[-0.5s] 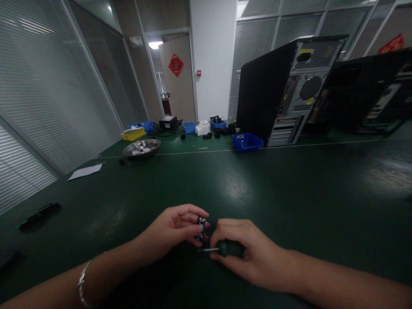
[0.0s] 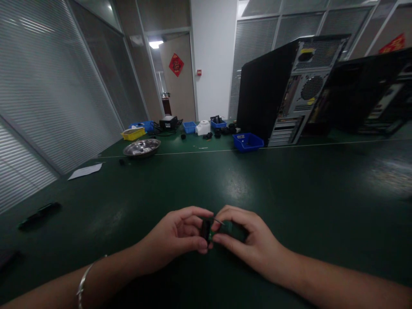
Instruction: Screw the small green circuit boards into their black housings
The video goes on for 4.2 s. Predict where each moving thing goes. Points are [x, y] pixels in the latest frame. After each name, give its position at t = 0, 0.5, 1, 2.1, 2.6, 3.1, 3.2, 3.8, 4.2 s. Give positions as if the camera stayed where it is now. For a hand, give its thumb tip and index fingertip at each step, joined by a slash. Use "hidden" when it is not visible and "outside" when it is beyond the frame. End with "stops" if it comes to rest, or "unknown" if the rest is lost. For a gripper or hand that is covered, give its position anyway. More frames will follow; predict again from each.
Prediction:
small black housing: [205, 229] [206, 230] [206, 227] [189, 202] [196, 203] [196, 211] [196, 212] stops
small green circuit board: [210, 237] [209, 234] [205, 228] [186, 204] [194, 205] [194, 211] stops
left hand: [209, 247]/[214, 219] [212, 250]/[213, 225] [210, 240]/[214, 218] [189, 205]/[194, 196] [194, 205]/[198, 200] [199, 219]/[203, 208] [198, 218]/[203, 210] stops
right hand: [213, 236]/[212, 234] [212, 236]/[211, 234] [215, 234]/[205, 230] [217, 230]/[208, 226] [217, 226]/[208, 210] [217, 226]/[203, 211] [217, 227]/[203, 212] [216, 229]/[201, 215] [216, 230]/[202, 215]

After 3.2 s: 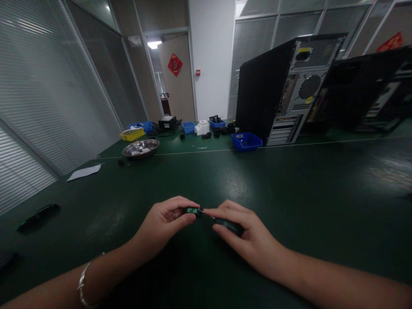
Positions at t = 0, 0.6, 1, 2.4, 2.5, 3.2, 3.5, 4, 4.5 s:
green-handled screwdriver: [223, 222] [223, 225] [223, 225] [221, 231] [220, 233] [223, 224] stops
left hand: [196, 217]/[201, 210] [196, 219]/[202, 211] [196, 218]/[202, 211] [193, 211]/[196, 202] [192, 208]/[199, 201] [195, 216]/[202, 209] [196, 221]/[204, 215] stops
right hand: [215, 226]/[201, 211] [214, 229]/[199, 214] [214, 229]/[200, 215] [213, 237]/[196, 223] [213, 238]/[197, 224] [215, 228]/[200, 213] [214, 230]/[199, 216] stops

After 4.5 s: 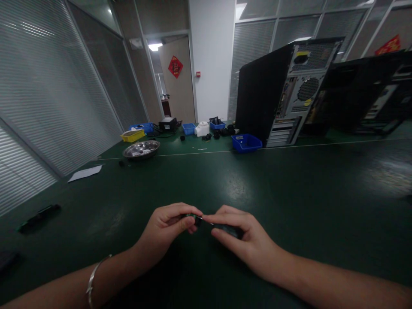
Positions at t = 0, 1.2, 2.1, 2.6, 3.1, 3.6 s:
green-handled screwdriver: [223, 228] [228, 217] [222, 270] [224, 221] [222, 223] [224, 224]
small black housing: [194, 220] [197, 247] [195, 239] [199, 227] [199, 227] [204, 226]
small green circuit board: [191, 215] [209, 259] [209, 239] [208, 229] [205, 230] [206, 232]
left hand: [196, 220]/[203, 217] [208, 266]/[212, 238] [204, 258]/[206, 241] [206, 241]/[209, 221] [207, 242]/[209, 223] [211, 246]/[217, 213]
right hand: [212, 230]/[198, 218] [218, 218]/[207, 207] [217, 292]/[211, 284] [210, 229]/[212, 231] [209, 231]/[209, 232] [208, 233]/[215, 231]

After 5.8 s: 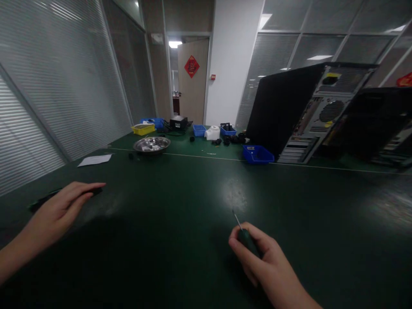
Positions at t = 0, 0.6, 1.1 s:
green-handled screwdriver: [247, 239] [247, 236] [260, 231]
right hand: [228, 238]/[229, 247] [231, 229]/[231, 242] [242, 221]/[242, 229]

